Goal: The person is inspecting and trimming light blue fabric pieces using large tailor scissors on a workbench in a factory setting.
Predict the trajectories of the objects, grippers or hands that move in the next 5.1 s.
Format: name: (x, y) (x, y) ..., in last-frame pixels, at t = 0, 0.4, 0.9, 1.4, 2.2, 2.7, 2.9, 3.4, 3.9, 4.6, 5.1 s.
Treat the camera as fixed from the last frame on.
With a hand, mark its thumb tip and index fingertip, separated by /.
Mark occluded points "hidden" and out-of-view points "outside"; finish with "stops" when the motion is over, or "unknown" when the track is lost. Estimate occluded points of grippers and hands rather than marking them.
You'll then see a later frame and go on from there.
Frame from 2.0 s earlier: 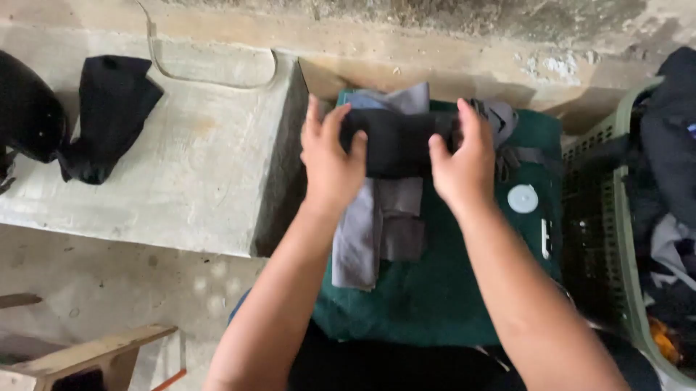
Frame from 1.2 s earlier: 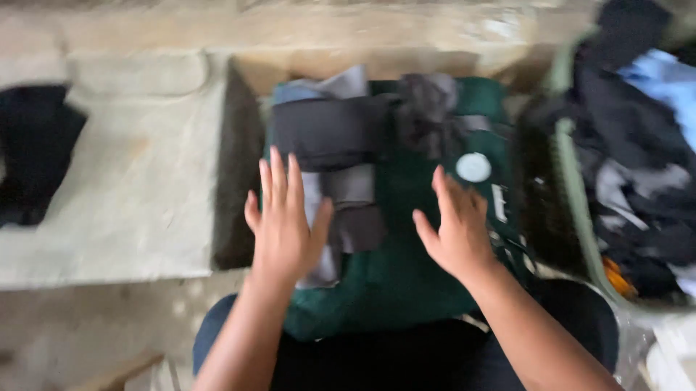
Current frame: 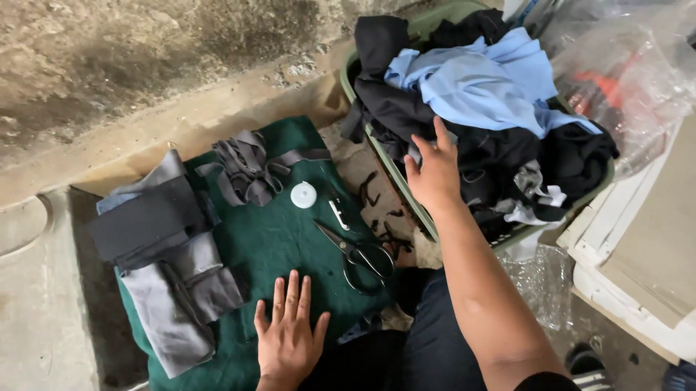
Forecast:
large black cloth: (394, 92) (394, 92) (394, 92) (394, 92) (479, 163) (472, 166) (469, 154) (571, 157) (556, 166) (535, 178) (535, 178)
light blue ribbed fabric piece: (489, 96) (489, 96) (501, 97) (517, 96) (517, 96) (517, 96) (517, 96) (517, 96) (517, 96) (517, 96) (505, 136)
right hand: (407, 157)/(414, 139) (442, 133)/(450, 117) (510, 137)/(515, 130) (424, 133)/(438, 102) (580, 171)/(582, 164) (448, 195)/(469, 161) (508, 164)/(513, 163) outside unknown

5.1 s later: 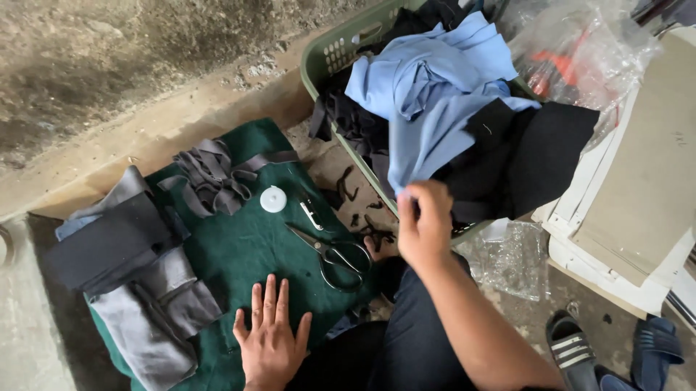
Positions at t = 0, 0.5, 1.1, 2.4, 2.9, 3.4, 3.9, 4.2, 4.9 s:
light blue ribbed fabric piece: (437, 128) (437, 183) (419, 273) outside outside outside outside outside outside
left hand: (308, 314)/(283, 280) (306, 313)/(283, 282) (375, 339)/(377, 315) outside outside outside outside outside outside
right hand: (406, 192)/(406, 192) (382, 260)/(385, 256) (426, 285)/(420, 272) (387, 275)/(371, 290) outside/(290, 378) (320, 335)/(320, 322) (359, 310)/(326, 295) (346, 303)/(339, 301) (352, 279)/(355, 286)

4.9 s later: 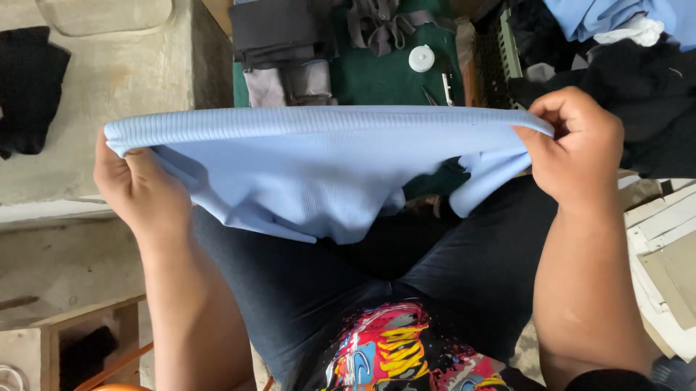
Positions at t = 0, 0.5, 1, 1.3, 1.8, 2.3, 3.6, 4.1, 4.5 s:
light blue ribbed fabric piece: (326, 163) (297, 168) (301, 178) (306, 187) (315, 183) (315, 180) (310, 185) stops
left hand: (115, 133)/(147, 160) (101, 156)/(126, 146) (145, 177)/(133, 163) (401, 225)/(403, 241) (367, 200)/(381, 208) (378, 216)/(381, 208) (363, 203)/(367, 204) (366, 199)/(372, 193) (400, 269)/(403, 253)
right hand: (523, 117)/(526, 122) (479, 133)/(478, 125) (464, 139)/(460, 143) (409, 167)/(398, 152) (429, 178)/(423, 129) (442, 158)/(446, 104) (386, 229)/(381, 187) (396, 290)/(363, 262) (410, 186)/(391, 185)

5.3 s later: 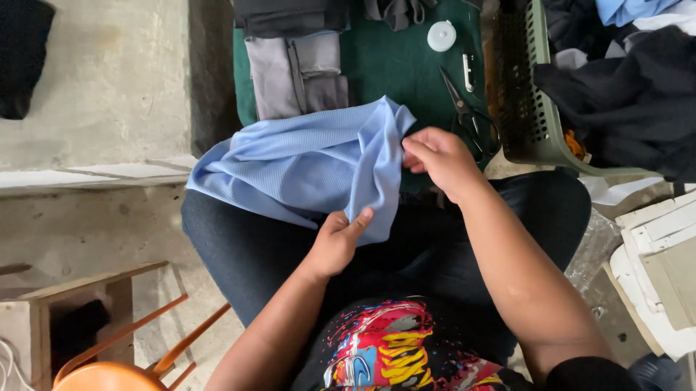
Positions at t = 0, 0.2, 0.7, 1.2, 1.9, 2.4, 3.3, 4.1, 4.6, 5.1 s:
large black tailor scissors: (468, 115) (468, 115) (468, 115) (468, 115) (468, 115) (468, 115) (477, 132) (410, 210) stops
left hand: (373, 206)/(366, 232) (368, 203)/(379, 208) (334, 190)/(344, 212) (349, 191)/(352, 193) (353, 193)/(339, 181) (371, 183)/(360, 172) (369, 193)/(363, 177) (364, 196)/(362, 167) (373, 206)/(374, 176) (372, 201)/(373, 172)
right hand: (399, 142)/(403, 143) (386, 204)/(384, 209) (397, 176)/(392, 175) (397, 179)/(396, 148) (394, 187)/(408, 144) (415, 170)/(416, 141) (477, 162)/(484, 137) (424, 237)/(413, 223) (418, 240)/(409, 223) (412, 239)/(408, 220)

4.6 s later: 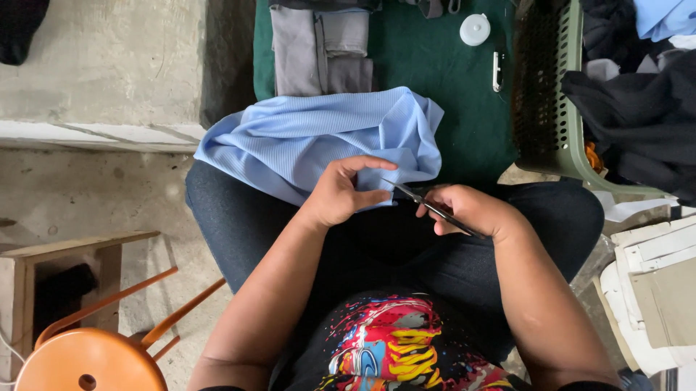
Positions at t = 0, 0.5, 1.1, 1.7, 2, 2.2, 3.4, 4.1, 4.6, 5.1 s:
left hand: (390, 197)/(396, 166) (390, 192)/(394, 162) (387, 182)/(383, 155) (390, 186)/(387, 154) (391, 191)/(390, 157) (391, 193)/(393, 159) stops
right hand: (433, 237)/(421, 218) (426, 235)/(420, 215) (423, 233)/(420, 211) (414, 237)/(414, 214) stops

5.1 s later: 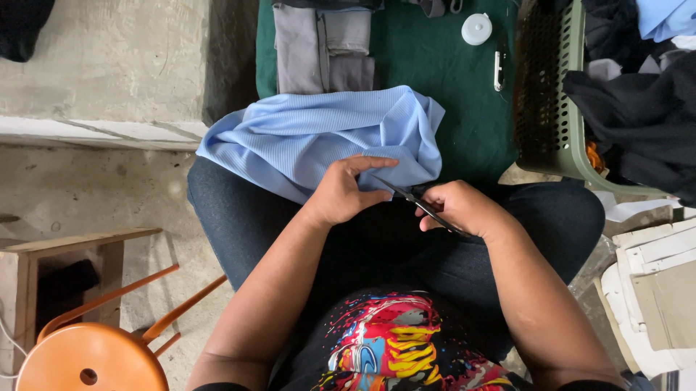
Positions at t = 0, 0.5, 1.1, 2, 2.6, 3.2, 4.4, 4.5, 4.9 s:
large black tailor scissors: (424, 205) (422, 204) (423, 199) (424, 204) (421, 205) (420, 203) (418, 194) (420, 195) (500, 131)
small light blue fabric scrap: hidden hidden hidden hidden hidden hidden (383, 203) (385, 208) (455, 153)
left hand: (391, 195)/(397, 159) (391, 195)/(397, 159) (373, 182)/(378, 163) (380, 195)/(390, 167) (383, 197)/(392, 169) (383, 199)/(393, 168) (388, 194)/(393, 154) (386, 190)/(389, 155) (379, 175)/(376, 162)
right hand: (413, 231)/(422, 217) (409, 226)/(428, 220) (413, 225)/(428, 218) (414, 236)/(419, 217) (410, 234)/(419, 219) (408, 230)/(427, 220) (391, 213)/(406, 194) (397, 206)/(408, 192) (469, 148)/(477, 141)

